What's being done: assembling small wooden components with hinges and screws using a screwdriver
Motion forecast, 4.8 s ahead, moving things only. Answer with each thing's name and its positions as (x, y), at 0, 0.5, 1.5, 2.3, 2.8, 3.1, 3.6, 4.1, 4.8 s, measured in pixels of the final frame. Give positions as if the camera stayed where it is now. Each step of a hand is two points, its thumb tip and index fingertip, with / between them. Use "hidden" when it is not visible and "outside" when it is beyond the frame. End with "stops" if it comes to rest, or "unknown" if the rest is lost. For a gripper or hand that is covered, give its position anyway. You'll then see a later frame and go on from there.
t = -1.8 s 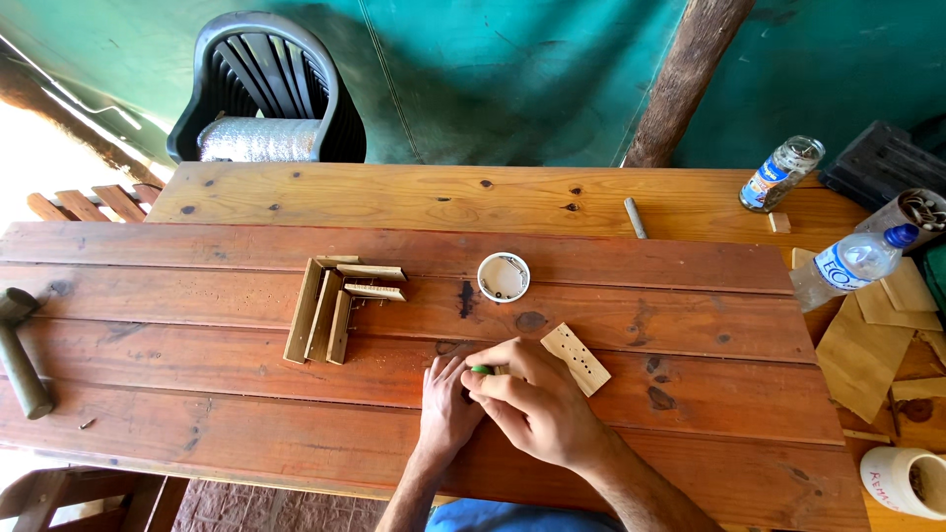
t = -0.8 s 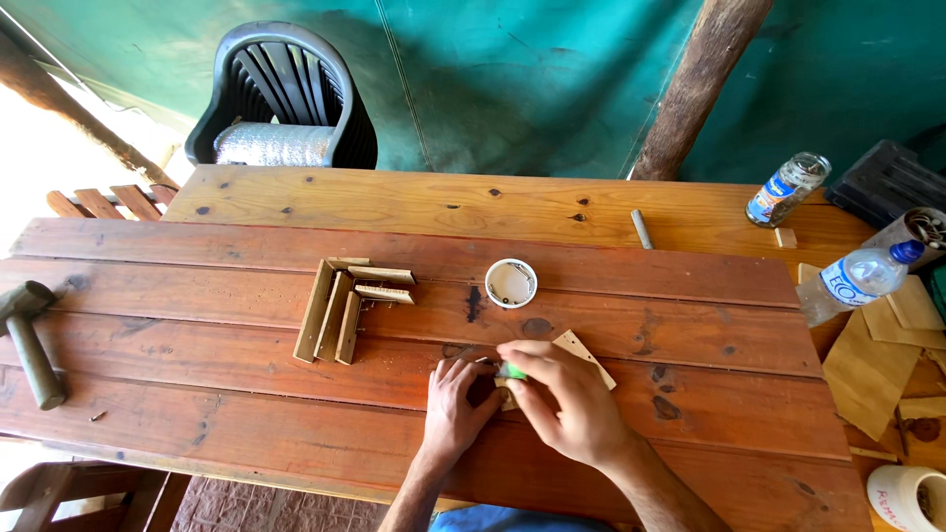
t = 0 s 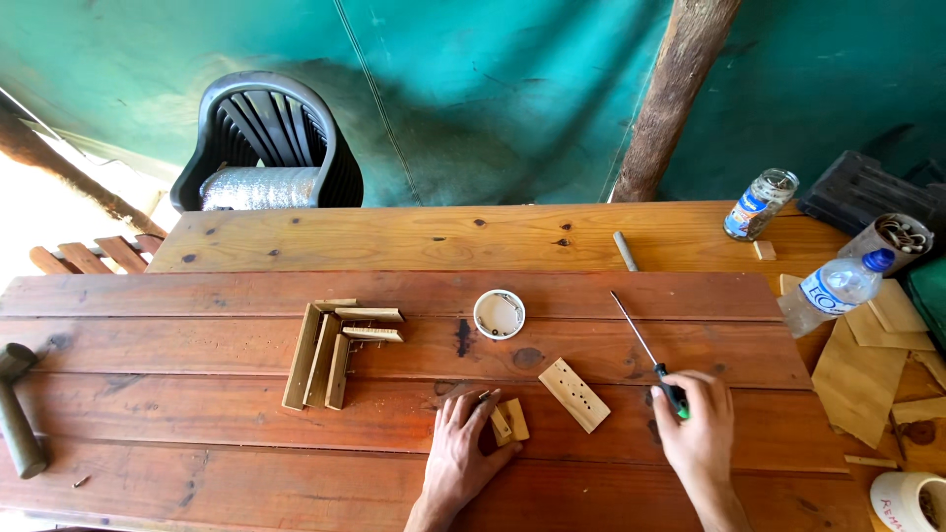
left hand: (520, 445)/(499, 391) (507, 432)/(497, 390) (487, 425)/(493, 394) (494, 425)/(496, 401) (493, 425)/(497, 406) (492, 427)/(493, 419) (495, 425)/(493, 420) (497, 425)/(497, 419) (499, 432)/(496, 425)
right hand: (657, 390)/(669, 379) (524, 323)/(527, 315) (491, 319)/(482, 321) (503, 386)/(501, 383) (512, 432)/(514, 432) (504, 440)/(505, 432) (496, 439)/(505, 431) (508, 431)/(509, 425) (509, 427)/(509, 422)

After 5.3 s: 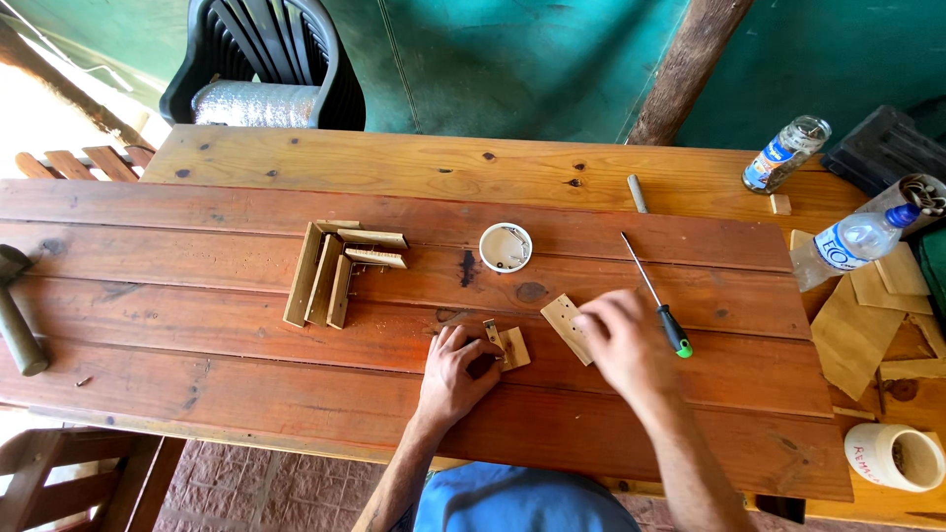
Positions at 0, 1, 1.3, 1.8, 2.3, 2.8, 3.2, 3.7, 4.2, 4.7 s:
screwdriver with green and black handle: (661, 306) (547, 348) (545, 352) (536, 357) (524, 364) (511, 369) (512, 366) (506, 374) (519, 375) (527, 364)
right hand: (580, 320)/(583, 312) (562, 363)/(558, 324) (563, 367)/(555, 327) (548, 373)/(541, 336) (530, 381)/(530, 366) (508, 397)/(510, 380) (514, 388)/(520, 377) (513, 391)/(511, 387) (511, 397)/(530, 389) (542, 388)/(545, 376)

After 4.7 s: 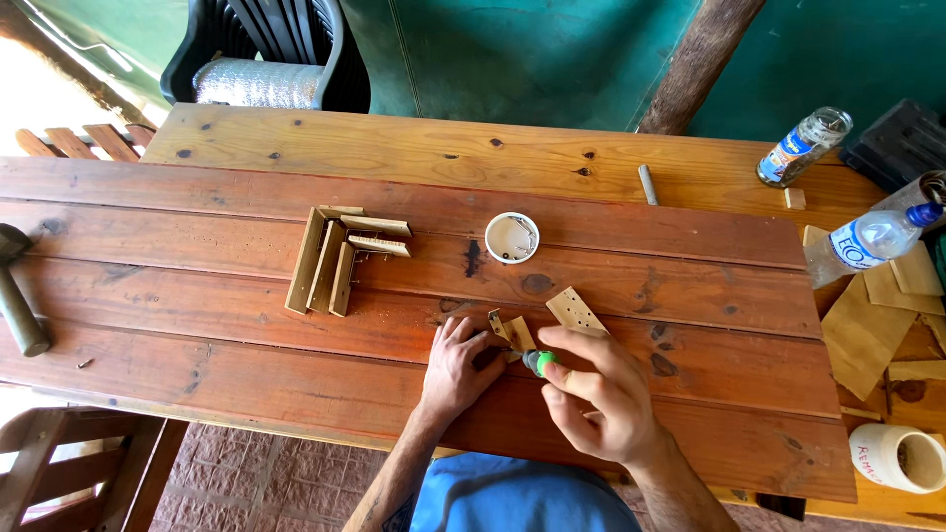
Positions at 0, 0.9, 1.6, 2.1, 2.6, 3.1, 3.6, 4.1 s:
screwdriver with green and black handle: (535, 361) (541, 353) (544, 345) (542, 359) (540, 353) (543, 350) (546, 344) (691, 294)
small wooden block with metal hinge: (516, 337) (514, 336) (514, 337) (515, 338) (513, 338) (514, 338) (516, 339) (483, 328)
left hand: (506, 353)/(504, 344) (505, 353)/(503, 344) (504, 354)/(504, 332) (515, 361)/(506, 328) (516, 362)/(505, 329) (516, 361)/(508, 320) (517, 365)/(506, 319) (482, 340)/(477, 305)
right hand: (551, 385)/(553, 373) (547, 372)/(557, 360) (566, 359)/(560, 340) (539, 379)/(550, 364) (562, 363)/(554, 357) (548, 365)/(560, 347) (555, 360)/(562, 342) (698, 325)/(730, 324)

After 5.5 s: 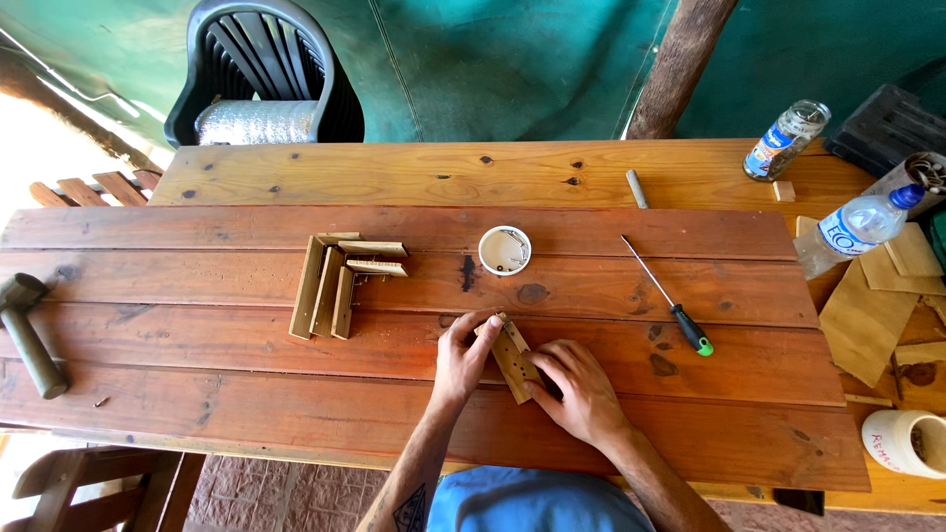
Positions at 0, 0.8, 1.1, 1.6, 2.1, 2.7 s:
small wooden block with metal hinge: (491, 325) (499, 327) (502, 326) (503, 325) (513, 320) (513, 319)
left hand: (499, 321)/(502, 314) (489, 350)/(483, 352) (510, 363)/(511, 345) (512, 365)/(520, 347) (512, 360)/(527, 343) (508, 358)/(527, 342)

